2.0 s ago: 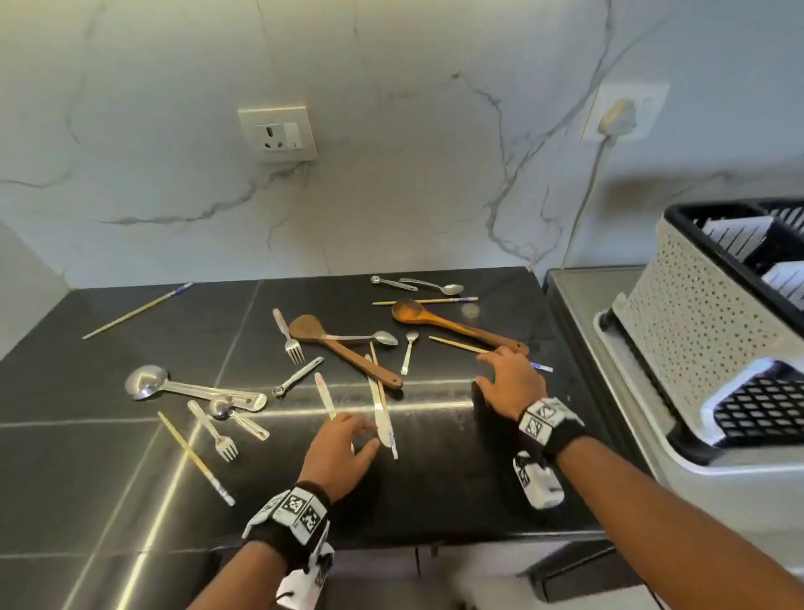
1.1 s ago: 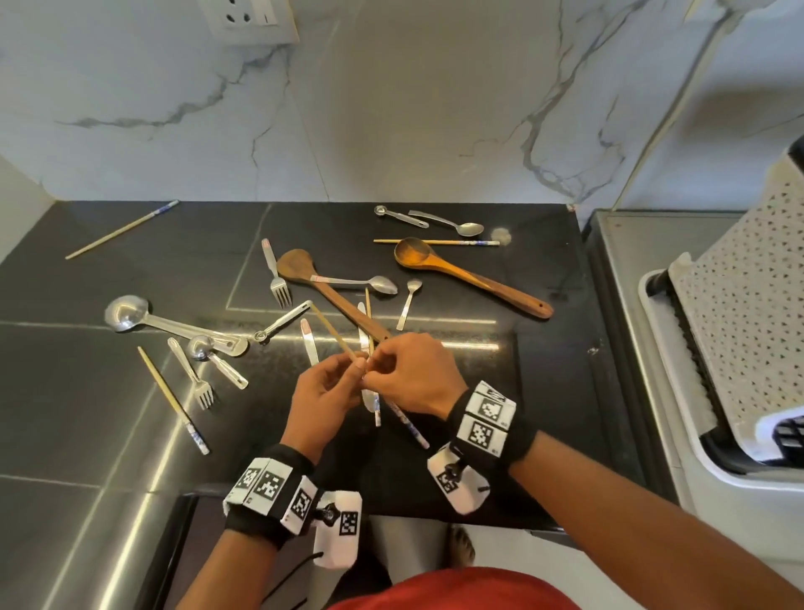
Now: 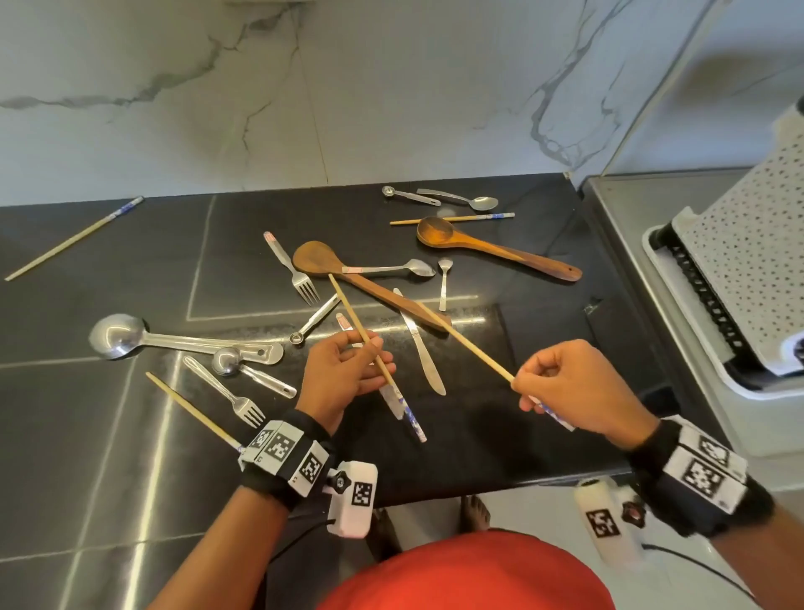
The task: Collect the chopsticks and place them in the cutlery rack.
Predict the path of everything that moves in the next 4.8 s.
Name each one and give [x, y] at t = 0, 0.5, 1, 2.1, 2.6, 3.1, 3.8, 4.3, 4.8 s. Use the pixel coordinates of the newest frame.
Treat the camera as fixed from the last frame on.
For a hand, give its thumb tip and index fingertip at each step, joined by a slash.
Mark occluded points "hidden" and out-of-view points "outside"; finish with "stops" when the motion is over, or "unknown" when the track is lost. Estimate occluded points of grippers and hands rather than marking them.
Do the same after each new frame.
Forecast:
wooden chopstick with blue end: [377, 357] [396, 337] [399, 309] [291, 321] [187, 379] [32, 517] [82, 477] outside outside
wooden chopstick with blue end: [494, 365] [398, 337] [388, 312] [293, 320] [203, 373] [60, 499] [113, 461] [27, 467] outside
wooden chopstick with blue end: [452, 219] [452, 219] [448, 220] [294, 313] [202, 368] [61, 491] [110, 457] [27, 461] outside
wooden chopstick with blue end: [201, 416] [201, 416] [201, 416] [201, 416] [201, 416] [214, 430] [113, 450] [35, 452] outside
wooden chopstick with blue end: [75, 238] [75, 238] [75, 238] [75, 238] [75, 238] [75, 238] [75, 238] [75, 238] [90, 252]
left hand: [378, 340]/[380, 338] [389, 321]/[396, 324] [389, 299]/[397, 299] [302, 322]/[310, 315] [206, 361]/[210, 347] [39, 492]/[57, 472] [76, 455]/[93, 431] outside outside
right hand: [516, 379]/[518, 395] [423, 346]/[427, 352] [477, 221]/[471, 215] [339, 335]/[330, 323] [246, 389]/[226, 380] [213, 456]/[234, 441] [143, 458]/[144, 450] [116, 293]/[104, 283] [108, 239]/[115, 238]

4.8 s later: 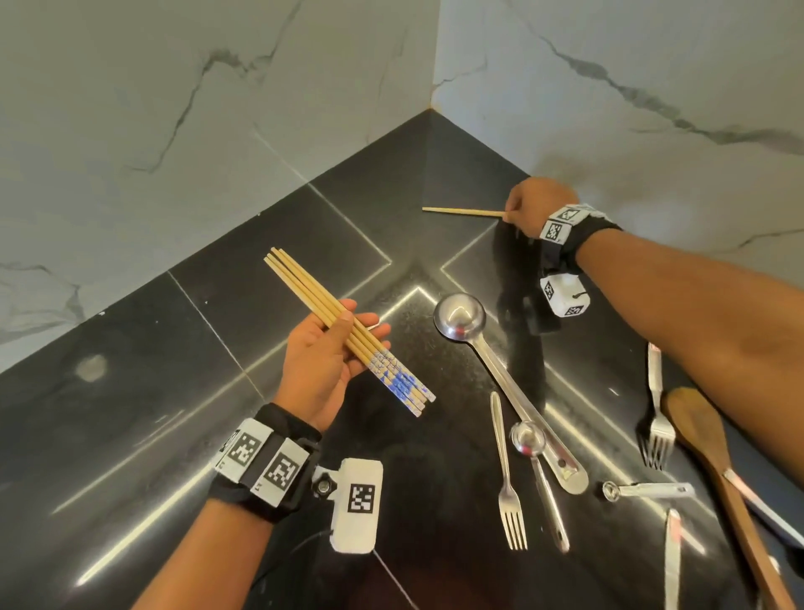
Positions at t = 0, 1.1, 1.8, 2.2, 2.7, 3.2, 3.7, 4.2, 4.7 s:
wooden chopstick with blue end: [342, 337] [560, 503] outside outside hidden hidden hidden hidden hidden
wooden chopstick with blue end: [345, 332] [565, 500] outside outside hidden hidden hidden hidden hidden
wooden chopstick with blue end: [349, 328] [571, 497] outside outside hidden hidden hidden hidden hidden
wooden chopstick with blue end: [354, 325] [576, 493] outside outside hidden hidden hidden hidden hidden
wooden chopstick with blue end: [484, 213] [591, 502] outside outside hidden hidden hidden hidden hidden
left hand: [342, 315]/[355, 306] [597, 503]/[606, 483] outside outside unknown
right hand: [509, 216]/[510, 216] [652, 589]/[644, 569] outside outside unknown

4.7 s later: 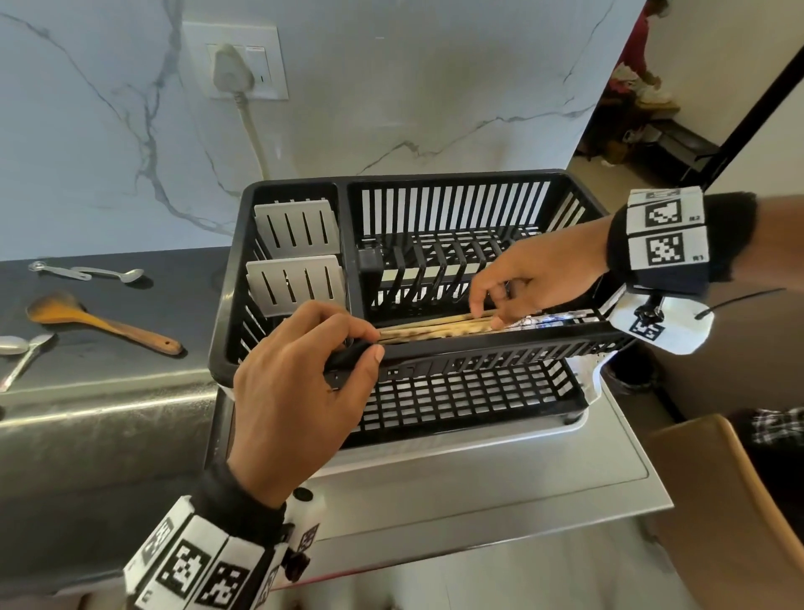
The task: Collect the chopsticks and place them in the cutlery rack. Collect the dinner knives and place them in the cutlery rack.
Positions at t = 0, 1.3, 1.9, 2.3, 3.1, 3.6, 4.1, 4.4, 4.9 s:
steel dinner knife: outside outside outside outside outside outside outside [34, 556] outside
left hand: [380, 355]/[377, 347] [384, 349]/[376, 345] [382, 350]/[376, 345] [367, 353]/[369, 344] outside outside outside outside outside
right hand: [494, 320]/[472, 319] [505, 311]/[475, 331] [486, 332]/[454, 345] [444, 274]/[420, 273] outside outside outside outside outside

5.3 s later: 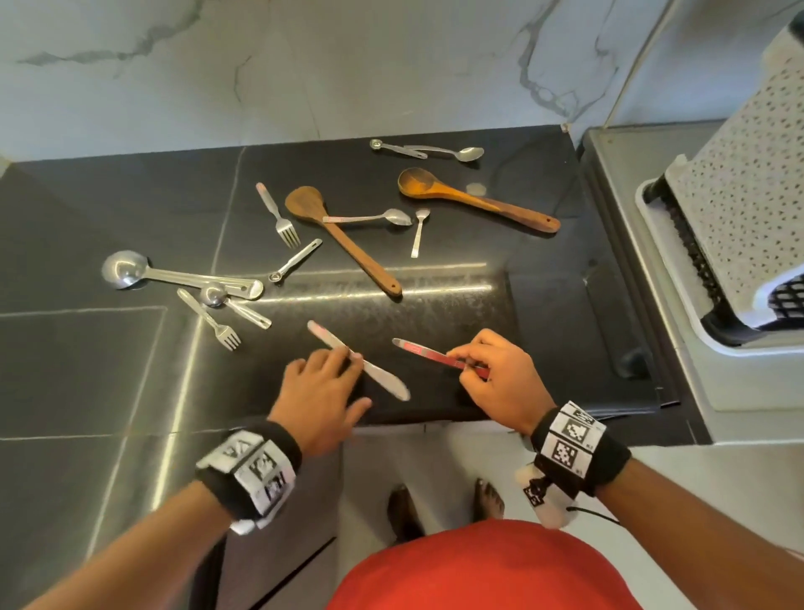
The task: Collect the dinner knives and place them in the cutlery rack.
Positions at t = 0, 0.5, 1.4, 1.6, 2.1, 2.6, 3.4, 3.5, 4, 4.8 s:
steel dinner knife: [448, 361] [445, 359] [463, 405] [471, 386] [509, 375] [660, 233] outside outside outside outside
steel dinner knife with pink tip: [359, 361] [387, 391] [423, 374] [439, 381] [498, 377] [641, 235] outside outside outside outside
left hand: [362, 404]/[352, 366] [370, 430]/[370, 405] [418, 395]/[419, 389] [438, 397]/[441, 389] [502, 387]/[502, 360] [582, 297]/[595, 279] outside outside outside outside
right hand: [467, 367]/[448, 355] [466, 365]/[447, 354] [461, 390]/[438, 367] [459, 366]/[447, 319] [494, 348]/[488, 296] [640, 223]/[627, 217] outside outside outside outside

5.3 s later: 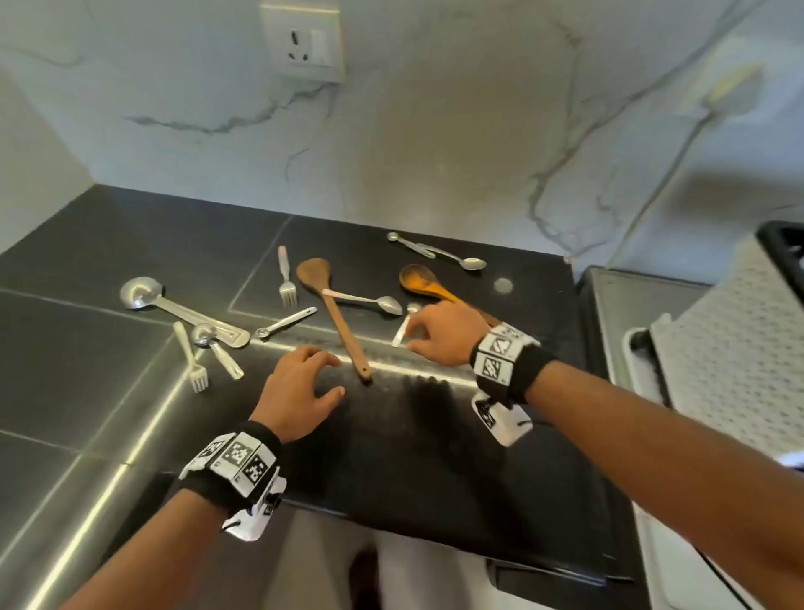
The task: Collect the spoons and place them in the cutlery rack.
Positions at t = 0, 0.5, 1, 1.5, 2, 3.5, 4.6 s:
small steel spoon: [404, 326] [405, 324] [369, 360] [312, 368] [315, 356] [365, 316] [369, 345]
steel spoon with pink tip: [363, 299] [363, 299] [363, 299] [365, 301] [376, 319] [366, 340] [366, 366]
plain steel spoon: [452, 257] [452, 257] [452, 257] [452, 257] [452, 257] [453, 255] [373, 324]
left hand: [338, 394]/[334, 369] [313, 400]/[313, 359] [331, 358]/[329, 335] [301, 338]/[305, 330] [314, 326]/[316, 319] [350, 294]/[352, 290] [346, 332]/[339, 313]
right hand: [404, 344]/[406, 340] [398, 316]/[417, 326] [364, 359]/[364, 364] [377, 313]/[382, 300] [407, 293]/[408, 301] [470, 260]/[484, 268] [354, 301]/[351, 298]

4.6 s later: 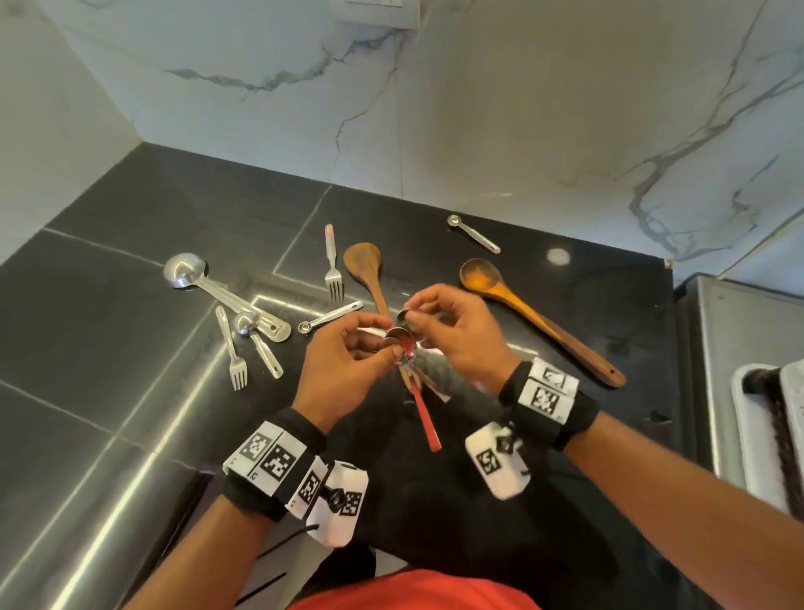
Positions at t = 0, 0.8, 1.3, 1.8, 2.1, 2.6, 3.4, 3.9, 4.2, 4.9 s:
small steel spoon: [422, 372] [378, 438] [597, 463] outside outside outside outside hidden hidden hidden
steel spoon with pink tip: [416, 390] [359, 459] [608, 526] outside outside outside outside outside outside hidden
plain steel spoon: [427, 342] [369, 449] [603, 501] outside outside outside outside outside outside hidden
left hand: [396, 355]/[389, 329] [356, 420]/[357, 413] [543, 446]/[542, 433] outside outside outside outside outside outside [448, 366]/[452, 344]
right hand: [408, 317]/[404, 312] [379, 450]/[356, 447] [610, 484]/[603, 486] outside outside outside outside outside outside [526, 300]/[517, 295]

